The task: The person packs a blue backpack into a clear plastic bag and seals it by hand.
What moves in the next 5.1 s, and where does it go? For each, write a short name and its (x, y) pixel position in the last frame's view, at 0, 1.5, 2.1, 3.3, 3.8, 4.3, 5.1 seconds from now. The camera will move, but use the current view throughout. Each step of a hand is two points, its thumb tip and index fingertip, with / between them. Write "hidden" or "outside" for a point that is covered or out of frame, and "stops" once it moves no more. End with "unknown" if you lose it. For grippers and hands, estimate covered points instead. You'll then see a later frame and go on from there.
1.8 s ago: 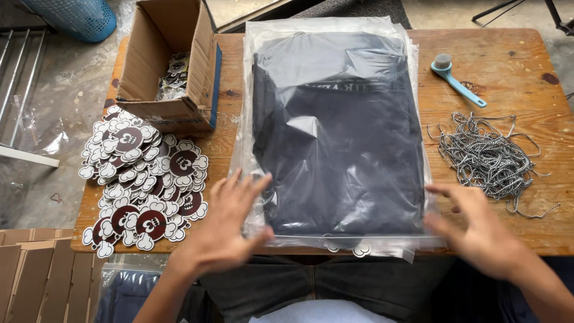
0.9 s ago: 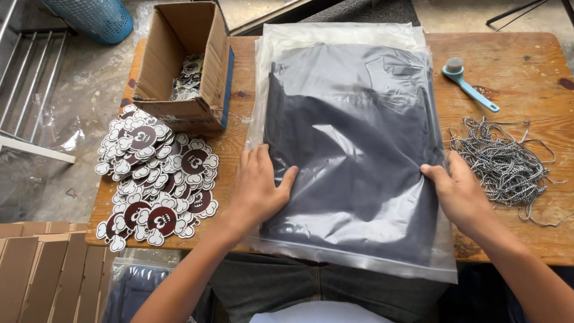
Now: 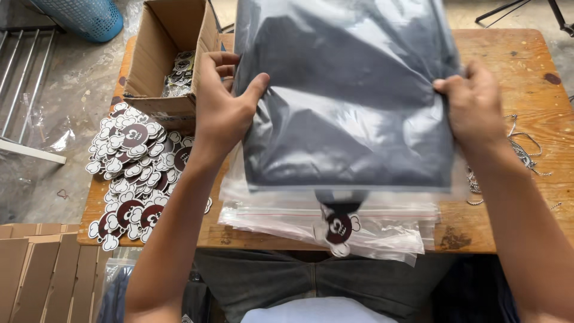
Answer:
clear plastic zip bag: (345, 90) (326, 90) (324, 90) stops
folded navy blue backpack: (345, 88) (325, 99) stops
skull and crossbones hang tag: (337, 228) (335, 212) (335, 212) (333, 212) (340, 208) (368, 191) (336, 167)
left hand: (266, 82)/(242, 70) (299, 183)/(307, 165) (296, 176)/(305, 162) (294, 171)/(298, 167) (294, 164)/(297, 163) (301, 158)/(303, 159) (313, 147)/(317, 148)
right hand: (417, 84)/(426, 84) (339, 187)/(334, 180) (335, 186)/(338, 163) (349, 221)/(335, 205) (359, 209)/(344, 205) (402, 198)/(378, 179) (354, 157)/(348, 138)

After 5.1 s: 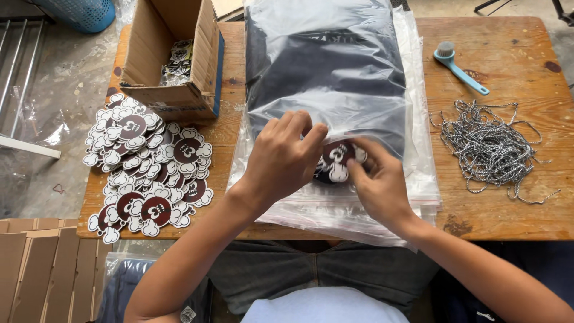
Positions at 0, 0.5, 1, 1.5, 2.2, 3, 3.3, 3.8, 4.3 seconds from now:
skull and crossbones hang tag: (339, 155) (343, 134) (331, 112) (327, 106) (328, 116) (328, 116) (328, 116) (331, 119) (325, 110)
left hand: (317, 135)/(320, 136) (311, 144)/(316, 149) (306, 154)/(313, 161) (314, 171)/(317, 143) (313, 170)/(317, 151) (333, 177)/(321, 151) (331, 176)/(323, 155) (326, 182)/(321, 154) (323, 181)/(321, 155)
right hand: (356, 145)/(351, 126) (324, 179)/(343, 148) (314, 189)/(338, 122) (317, 186)/(334, 115) (329, 170)/(356, 166) (350, 170)/(351, 157) (341, 169)/(348, 163) (352, 194)/(332, 146) (338, 188)/(325, 131)

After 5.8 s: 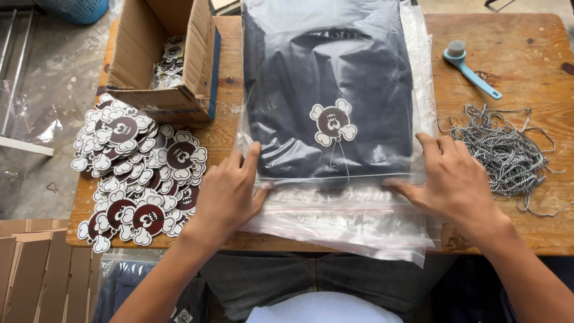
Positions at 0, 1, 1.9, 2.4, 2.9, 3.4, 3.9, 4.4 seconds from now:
clear plastic zip bag: (327, 88) (330, 96) (330, 99) (331, 100) (337, 109) (331, 109) (333, 100) (335, 101)
folded navy blue backpack: (327, 88) (330, 93) (329, 97) (328, 96) (335, 104) stops
left hand: (255, 190)/(256, 163) (243, 184)/(254, 186) (305, 195)/(288, 147) (302, 194)/(281, 144) (294, 187)/(273, 139) (293, 179)/(274, 131) (305, 201)/(311, 167) (309, 196)/(309, 197)
right hand: (386, 184)/(421, 165) (405, 189)/(407, 199) (311, 170)/(311, 108) (281, 54)/(280, 20) (342, 34)/(362, 3) (399, 105)/(409, 55) (385, 205)/(390, 185) (346, 198)/(346, 188)

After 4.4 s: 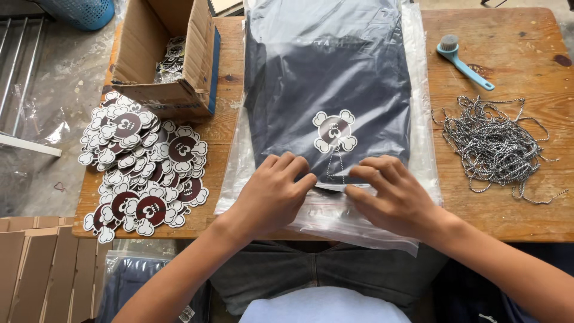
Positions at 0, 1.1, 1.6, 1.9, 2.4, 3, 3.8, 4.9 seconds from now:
clear plastic zip bag: (327, 92) (325, 89) (324, 87) (315, 82) (316, 85) (313, 84) (312, 92) (313, 93)
folded navy blue backpack: (327, 92) (325, 89) (324, 87) (316, 82) (316, 85) (314, 84) (314, 92) (314, 92)
right hand: (340, 186)/(340, 175) (340, 166)/(345, 173) (336, 158)/(339, 164) (332, 153)/(336, 159) (331, 161)/(337, 169) (332, 176)/(336, 178) (329, 184)/(331, 183) (327, 184)/(331, 180)

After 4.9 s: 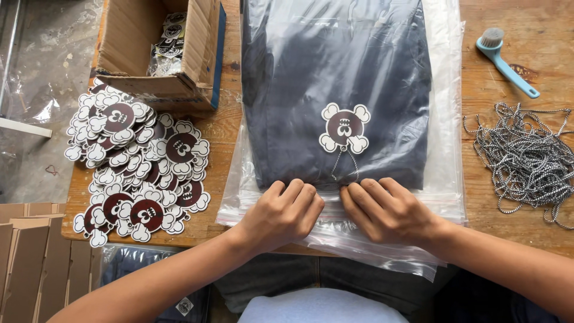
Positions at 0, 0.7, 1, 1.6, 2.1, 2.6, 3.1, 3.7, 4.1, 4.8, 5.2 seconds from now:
clear plastic zip bag: (336, 92) (336, 90) (336, 91) (336, 90) (336, 93) (334, 94) (334, 95) (332, 96) (329, 101) stops
left hand: (316, 198)/(310, 198) (317, 197)/(312, 201) (312, 194)/(309, 195) (251, 185)/(246, 190) (246, 195)/(243, 207) (247, 193)/(243, 205) (250, 195)/(242, 202) (254, 195)/(254, 201) (260, 189)/(256, 202) (261, 193)/(252, 206) (260, 194)/(252, 209)
right hand: (346, 199)/(349, 193) (350, 191)/(350, 189) (347, 187)/(349, 186) (358, 194)/(363, 188) (344, 189)/(351, 186) (342, 188)/(348, 185) (341, 184)/(351, 189) (323, 200)/(340, 204) (269, 198)/(281, 203) (257, 198)/(265, 201) (254, 205)/(264, 206)

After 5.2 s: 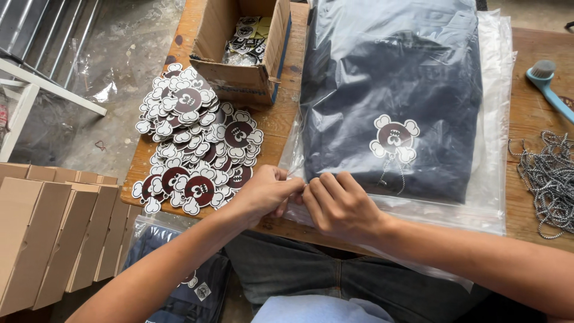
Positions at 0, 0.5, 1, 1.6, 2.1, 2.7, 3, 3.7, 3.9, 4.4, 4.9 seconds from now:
left hand: (305, 188)/(295, 202) (309, 185)/(298, 197) (304, 184)/(295, 195) (306, 181)/(296, 191) (306, 182)/(297, 192) (300, 186)/(296, 194) (300, 186)/(295, 195) (302, 186)/(296, 197) (300, 186)/(294, 196) (300, 186)/(294, 197) (329, 175)/(320, 169)
right hand: (308, 193)/(315, 197) (318, 192)/(322, 193) (324, 191)/(326, 192) (330, 191)/(332, 192) (335, 195)/(336, 196) (343, 198)/(345, 199) (350, 198)/(351, 197) (357, 200)/(360, 200) (358, 200)/(360, 199) (358, 203)/(361, 201) (404, 203)/(405, 203)

